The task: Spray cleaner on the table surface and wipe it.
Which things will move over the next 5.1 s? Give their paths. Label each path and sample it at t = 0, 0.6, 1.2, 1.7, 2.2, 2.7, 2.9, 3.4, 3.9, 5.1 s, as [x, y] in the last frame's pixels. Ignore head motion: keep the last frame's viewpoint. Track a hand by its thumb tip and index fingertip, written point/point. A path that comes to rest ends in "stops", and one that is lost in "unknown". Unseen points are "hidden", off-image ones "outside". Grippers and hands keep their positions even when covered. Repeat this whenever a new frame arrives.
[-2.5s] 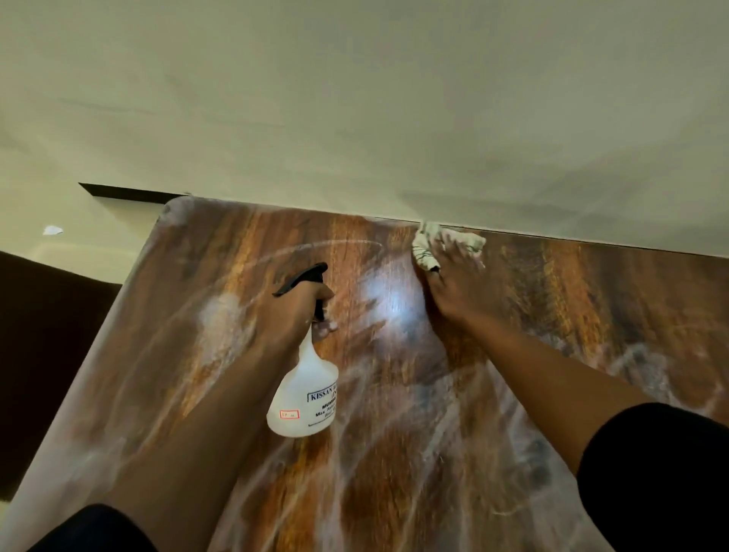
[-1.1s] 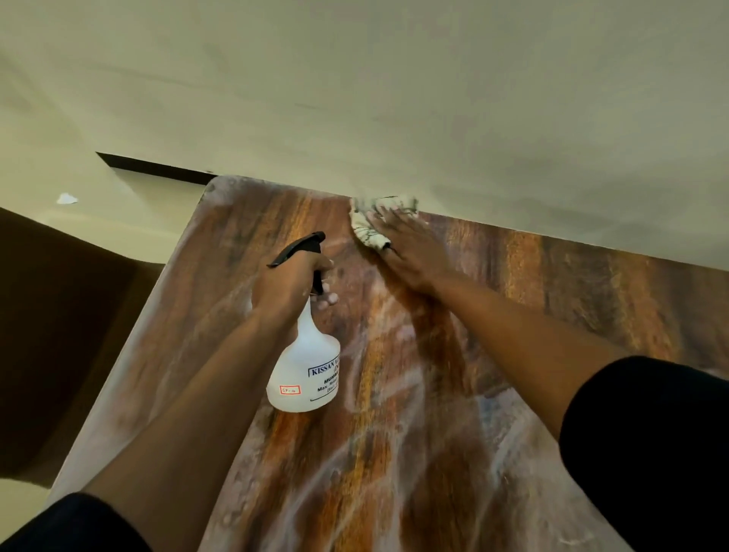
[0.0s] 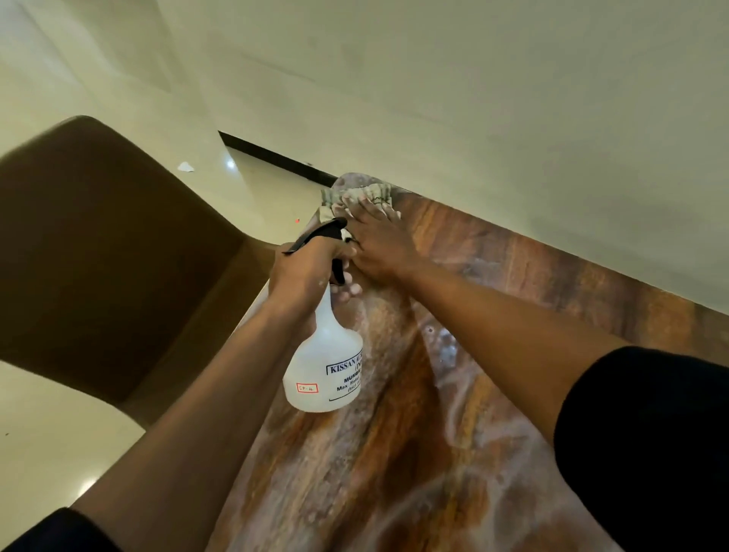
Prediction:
white spray bottle with black trigger: [326, 333] [303, 335] [311, 348] [319, 361] [304, 368] [312, 382] [319, 400] [357, 470] outside outside
cream checked cloth: [358, 207] [342, 193] [339, 193] [452, 210] [308, 226] [465, 236] [448, 258] [540, 287] [340, 316] [289, 276]
left hand: [348, 255]/[349, 256] [329, 255]/[329, 259] [338, 266]/[338, 272] [342, 278]/[341, 271] [326, 280]/[326, 285] [335, 291]/[336, 288] [348, 306]/[348, 308] [388, 360]/[387, 365] [314, 458]/[305, 444] [168, 455]/[168, 460]
right hand: [349, 237]/[340, 204] [335, 218]/[325, 187] [339, 215]/[328, 185] [426, 224]/[446, 197] [298, 266]/[295, 240] [438, 257]/[455, 225] [408, 273]/[437, 247] [513, 312]/[524, 276] [336, 349]/[321, 310] [275, 298]/[272, 267]

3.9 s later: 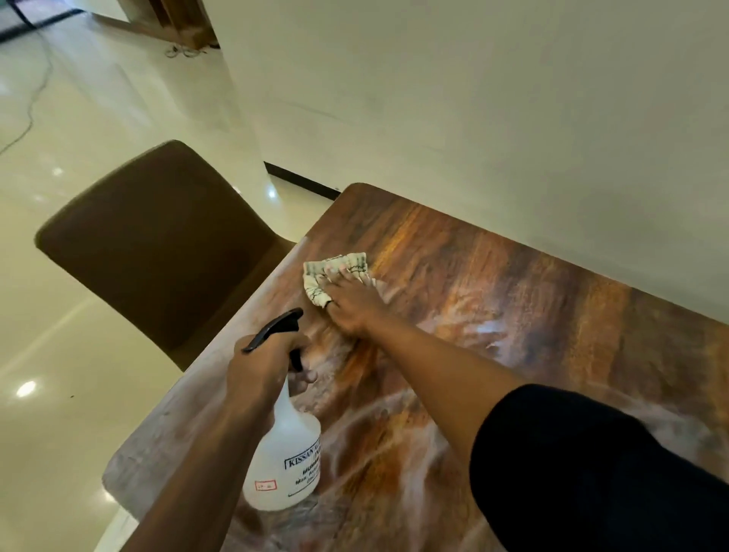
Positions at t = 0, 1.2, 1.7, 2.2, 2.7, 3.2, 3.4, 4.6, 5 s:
white spray bottle with black trigger: [285, 427] [186, 423] [169, 453] [160, 472] outside outside outside outside outside
cream checked cloth: [336, 277] [303, 249] [252, 321] [281, 282] [244, 361] [192, 433] [197, 432] [170, 411] [134, 436]
left hand: [303, 342]/[300, 342] [211, 346]/[211, 353] [200, 373]/[198, 370] [192, 386]/[191, 382] [155, 462]/[164, 436] [115, 494]/[127, 476] [116, 504]/[125, 487] [82, 526]/[92, 498] [73, 525]/[80, 522]
right hand: [331, 298]/[323, 273] [292, 263]/[292, 244] [260, 348]/[242, 320] [273, 306]/[269, 277] [250, 397]/[237, 358] [204, 478]/[175, 437] [216, 468]/[182, 434] [163, 454]/[151, 414] [139, 475]/[119, 437]

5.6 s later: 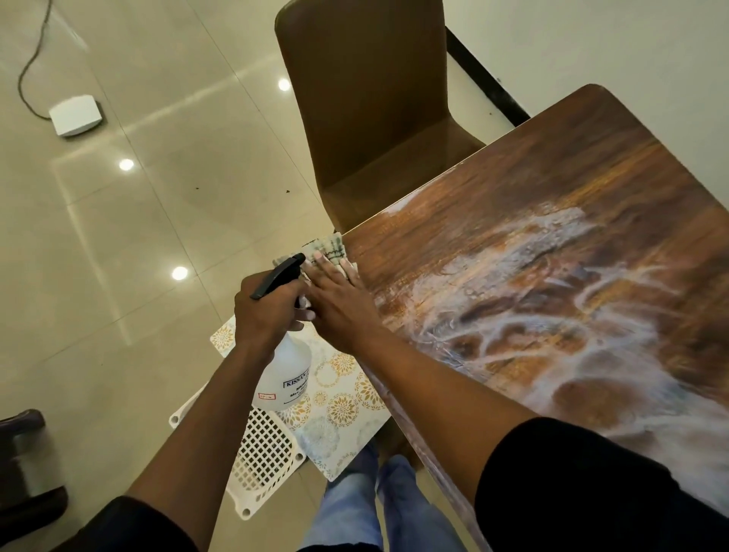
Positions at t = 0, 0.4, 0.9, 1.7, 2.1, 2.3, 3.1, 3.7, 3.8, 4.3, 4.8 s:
white spray bottle with black trigger: [284, 353] [293, 354] [308, 337] [336, 319] [312, 350] [301, 366] [290, 408] [298, 424] [294, 428] [307, 449] [355, 509]
cream checked cloth: [316, 261] [382, 215] [477, 155] [459, 181] [382, 231] [340, 274] [337, 284] [384, 346] [375, 329] [384, 357] [499, 447]
left hand: [301, 287]/[305, 285] [312, 287]/[315, 277] [330, 272]/[332, 270] [367, 258]/[363, 250] [335, 289]/[336, 294] [323, 299]/[327, 291] [311, 342]/[313, 331] [324, 354]/[327, 347] [321, 361]/[323, 352] [344, 385]/[341, 383] [401, 446]/[393, 444]
right hand: [311, 306]/[297, 272] [377, 242]/[372, 206] [462, 173]/[467, 143] [447, 204]/[451, 170] [369, 265]/[367, 222] [337, 321]/[323, 284] [333, 322]/[322, 280] [376, 393]/[376, 341] [364, 373]/[365, 322] [379, 401]/[374, 355] [461, 481]/[490, 436]

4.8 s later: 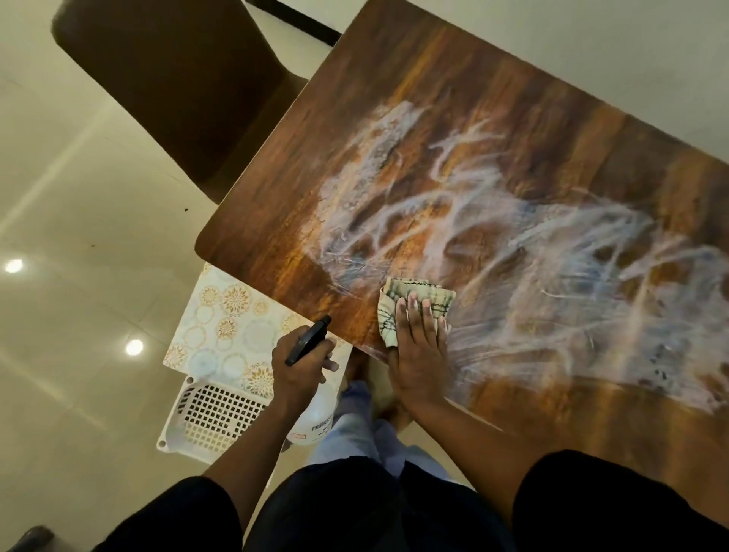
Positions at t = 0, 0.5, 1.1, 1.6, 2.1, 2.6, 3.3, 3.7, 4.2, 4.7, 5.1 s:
white spray bottle with black trigger: [316, 404] [308, 435] [356, 453] [339, 440] [290, 432] [335, 426] [321, 421] [310, 417] [392, 427] [481, 450] [509, 456]
cream checked cloth: [415, 308] [372, 320] [526, 370] [512, 376] [371, 345] [473, 387] [428, 338] [387, 320] [550, 402] [692, 466] [564, 391]
left hand: [332, 341]/[329, 345] [340, 377]/[337, 371] [406, 407]/[401, 407] [386, 396]/[383, 397] [336, 375]/[337, 372] [389, 391]/[384, 390] [367, 380]/[368, 375] [354, 364]/[357, 358] [452, 398]/[440, 390] [531, 419]/[528, 422] [553, 418]/[550, 424]
right hand: [399, 348]/[405, 304] [378, 359]/[362, 320] [503, 402]/[518, 363] [481, 402]/[506, 367] [361, 382]/[360, 339] [453, 416]/[471, 377] [405, 363]/[421, 322] [381, 358]/[379, 312] [527, 430]/[551, 391] [651, 478]/[687, 454] [535, 414]/[552, 377]

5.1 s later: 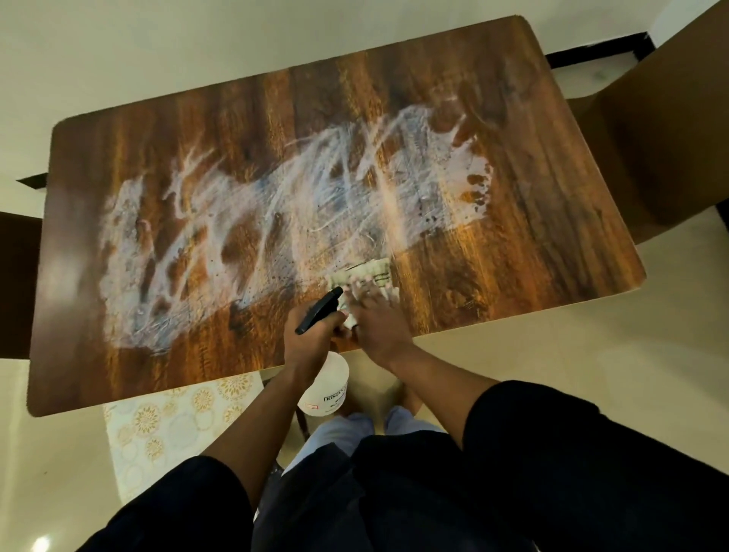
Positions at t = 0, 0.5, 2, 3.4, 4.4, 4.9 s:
white spray bottle with black trigger: [325, 370] [330, 339] [402, 255] [416, 231] [416, 205] [408, 212]
cream checked cloth: [362, 288] [436, 242] [496, 148] [427, 115] [436, 99] [430, 105]
left hand: [338, 317]/[341, 323] [349, 290]/[351, 292] [416, 210]/[417, 212] [418, 186]/[416, 190] [420, 160]/[421, 158] [412, 167]/[414, 163]
right hand: [356, 321]/[347, 285] [435, 269]/[429, 233] [490, 172]/[490, 142] [428, 140]/[415, 111] [423, 126]/[424, 99] [435, 129]/[419, 100]

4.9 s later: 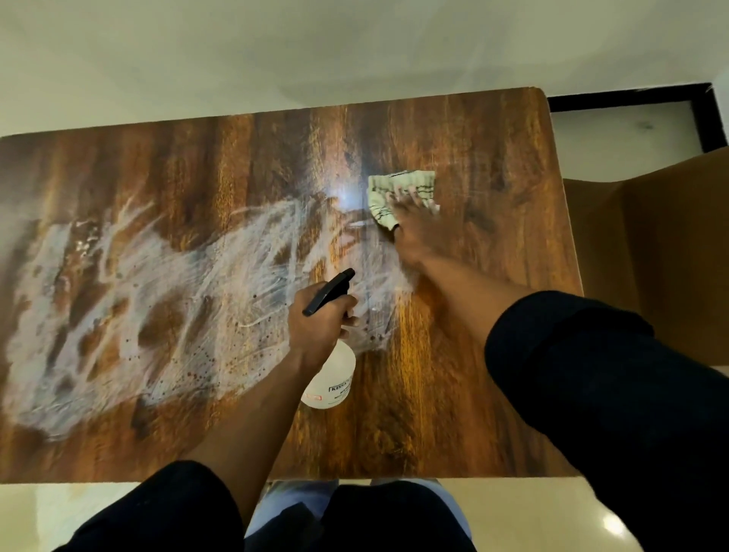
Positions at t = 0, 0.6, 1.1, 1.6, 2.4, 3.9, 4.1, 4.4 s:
white spray bottle with black trigger: [331, 357] [294, 385] [261, 397] [259, 415] [286, 422] [204, 455] [193, 453] [183, 455]
cream checked cloth: [401, 197] [393, 226] [398, 248] [383, 272] [469, 286] [369, 339] [296, 356] [265, 370]
left hand: [349, 298]/[353, 293] [315, 324]/[318, 322] [285, 338]/[287, 341] [289, 359]/[289, 365] [317, 363]/[320, 363] [239, 395]/[248, 372] [230, 393]/[233, 396] [217, 397]/[215, 404]
right hand: [403, 225]/[390, 189] [375, 253]/[382, 218] [394, 276]/[391, 239] [363, 298]/[373, 264] [458, 313]/[464, 276] [356, 368]/[362, 327] [293, 389]/[284, 346] [270, 407]/[244, 374]

